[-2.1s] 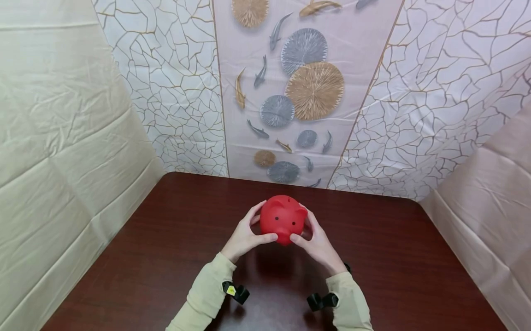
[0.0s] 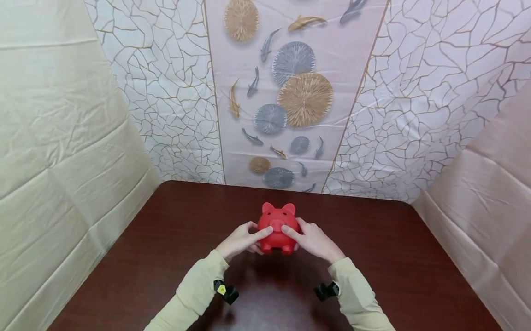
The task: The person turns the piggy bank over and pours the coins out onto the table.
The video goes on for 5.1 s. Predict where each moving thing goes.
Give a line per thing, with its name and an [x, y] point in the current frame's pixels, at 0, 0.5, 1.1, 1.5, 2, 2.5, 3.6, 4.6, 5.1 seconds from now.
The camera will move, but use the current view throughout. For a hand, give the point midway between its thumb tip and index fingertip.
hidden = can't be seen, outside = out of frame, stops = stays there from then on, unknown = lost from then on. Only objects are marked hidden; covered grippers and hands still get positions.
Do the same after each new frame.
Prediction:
red piggy bank: [277, 228] [275, 224] [274, 227] [272, 222] [270, 229] [272, 231] [276, 237] [278, 247] [277, 236]
left hand: [273, 229] [272, 225] [269, 228] [268, 224] [265, 228] [267, 232] [270, 233] [274, 242] [271, 234]
right hand: [290, 227] [288, 226] [286, 230] [286, 225] [283, 230] [284, 234] [290, 233] [294, 243] [291, 235]

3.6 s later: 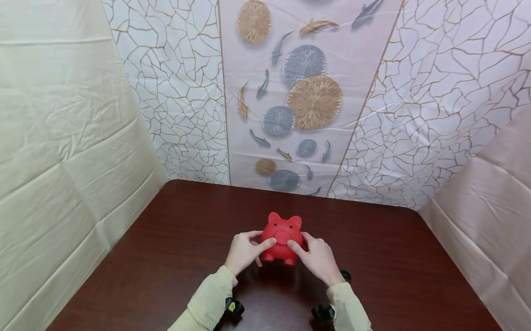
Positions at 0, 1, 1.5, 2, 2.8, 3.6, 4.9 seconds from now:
red piggy bank: [282, 239] [283, 249] [283, 238] [282, 228] [285, 225] [280, 229] [278, 240]

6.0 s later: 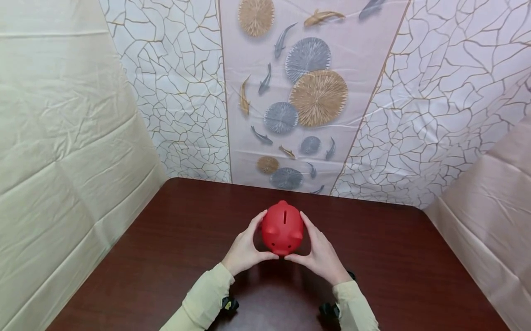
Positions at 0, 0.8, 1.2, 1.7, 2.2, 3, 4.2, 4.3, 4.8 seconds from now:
red piggy bank: [282, 228] [283, 226] [283, 225] [283, 230] [282, 242] [282, 251] [285, 226] stops

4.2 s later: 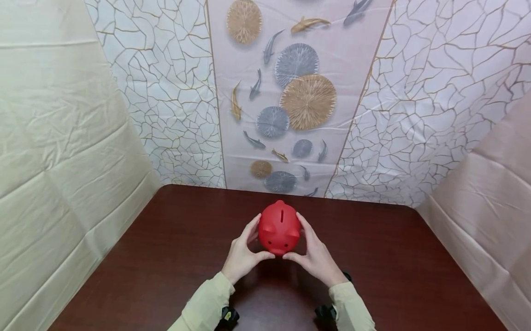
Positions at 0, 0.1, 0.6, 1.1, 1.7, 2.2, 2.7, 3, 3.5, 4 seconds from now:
red piggy bank: [279, 228] [280, 227] [280, 224] [279, 226] [278, 225] [277, 234] [276, 250] [275, 256] [275, 258] [278, 238]
left hand: [274, 233] [273, 232] [272, 231] [269, 232] [272, 231] [271, 231] [271, 237] [271, 243] [271, 241] [274, 231]
right hand: [295, 234] [296, 234] [296, 233] [298, 234] [294, 232] [293, 231] [292, 240] [291, 242] [289, 244] [293, 234]

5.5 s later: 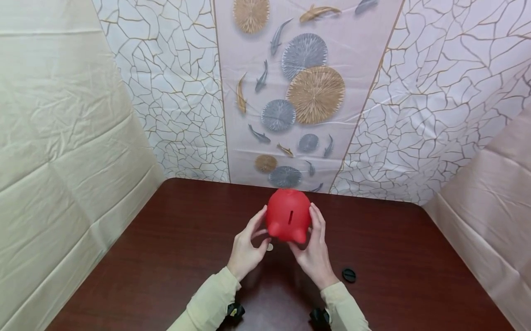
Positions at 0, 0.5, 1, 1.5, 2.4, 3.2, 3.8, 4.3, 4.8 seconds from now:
red piggy bank: [289, 215] [287, 215] [285, 218] [282, 219] [279, 234] [279, 244] [280, 229] [285, 224] [286, 220]
right hand: [303, 224] [302, 225] [299, 228] [299, 230] [296, 235] [296, 239] [296, 231] [299, 230] [300, 226]

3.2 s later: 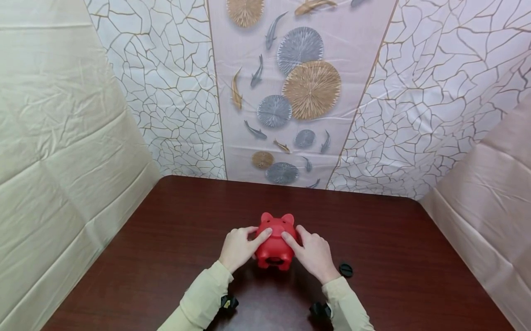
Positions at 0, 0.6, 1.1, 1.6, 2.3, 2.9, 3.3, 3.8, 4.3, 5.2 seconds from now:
red piggy bank: [275, 241] [277, 226] [281, 220] [283, 217] [279, 218] [280, 224] [278, 234] [275, 248] [277, 235] [277, 217]
right hand: [293, 236] [293, 228] [296, 226] [297, 222] [294, 227] [295, 225] [294, 229] [291, 233] [292, 229] [292, 224]

